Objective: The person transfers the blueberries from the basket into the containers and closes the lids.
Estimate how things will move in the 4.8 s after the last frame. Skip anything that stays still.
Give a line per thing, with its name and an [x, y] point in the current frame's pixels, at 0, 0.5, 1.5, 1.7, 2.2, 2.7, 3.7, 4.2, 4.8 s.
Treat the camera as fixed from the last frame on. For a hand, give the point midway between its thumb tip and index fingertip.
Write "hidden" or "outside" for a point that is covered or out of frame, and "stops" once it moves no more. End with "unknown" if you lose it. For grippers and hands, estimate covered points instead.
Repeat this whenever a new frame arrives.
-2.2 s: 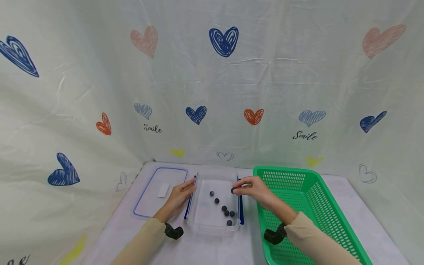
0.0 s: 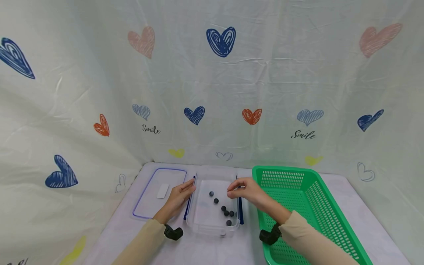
right hand: [226, 195] [238, 187] [261, 188] [263, 190] [265, 197] [265, 201] stops

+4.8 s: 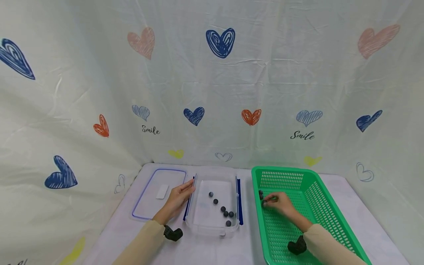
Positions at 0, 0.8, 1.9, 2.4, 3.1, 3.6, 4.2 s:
blueberry: [264, 204] [265, 193] [257, 185] [248, 183] [237, 180] [231, 178] [223, 176]
right hand: [263, 204] [266, 194] [256, 187] [247, 185] [238, 181] [230, 179] [222, 178]

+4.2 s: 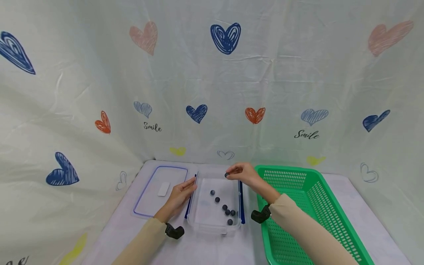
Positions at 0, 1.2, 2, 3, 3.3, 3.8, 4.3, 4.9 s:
blueberry: [227, 175] [212, 179] [205, 208] stops
right hand: [225, 177] [210, 180] [208, 186] [216, 177] [224, 173] [241, 170] [255, 171] [264, 181]

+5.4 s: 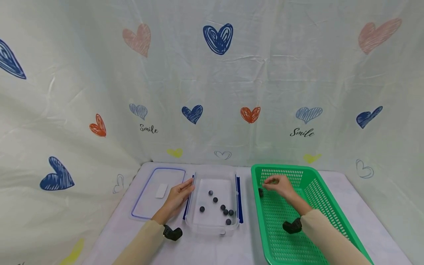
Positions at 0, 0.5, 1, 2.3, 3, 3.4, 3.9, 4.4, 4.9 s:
blueberry: [261, 195] [261, 195] [261, 195] [265, 184] [262, 172] [255, 170] [242, 168] [233, 168] [228, 170]
right hand: [263, 186] [264, 192] [261, 196] [265, 186] [261, 173] [254, 171] [241, 170] [231, 169] [226, 171]

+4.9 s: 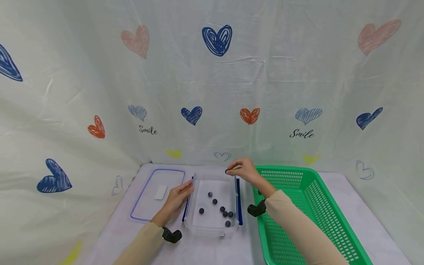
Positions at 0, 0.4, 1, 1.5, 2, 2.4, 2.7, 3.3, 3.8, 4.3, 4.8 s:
blueberry: [227, 172] [225, 174] [198, 188] stops
right hand: [225, 172] [224, 175] [225, 174] [241, 169] [254, 172] [258, 180] [260, 184] [259, 190] [259, 191] [259, 192] [264, 190]

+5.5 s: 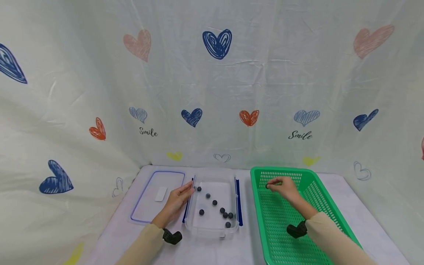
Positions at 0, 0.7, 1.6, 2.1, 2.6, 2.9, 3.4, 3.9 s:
blueberry: [267, 186] [261, 179] [238, 174] [228, 172] [222, 175] [221, 176] [218, 180] [216, 187]
right hand: [267, 187] [260, 179] [237, 174] [226, 172] [220, 175] [219, 176] [217, 178] [220, 174]

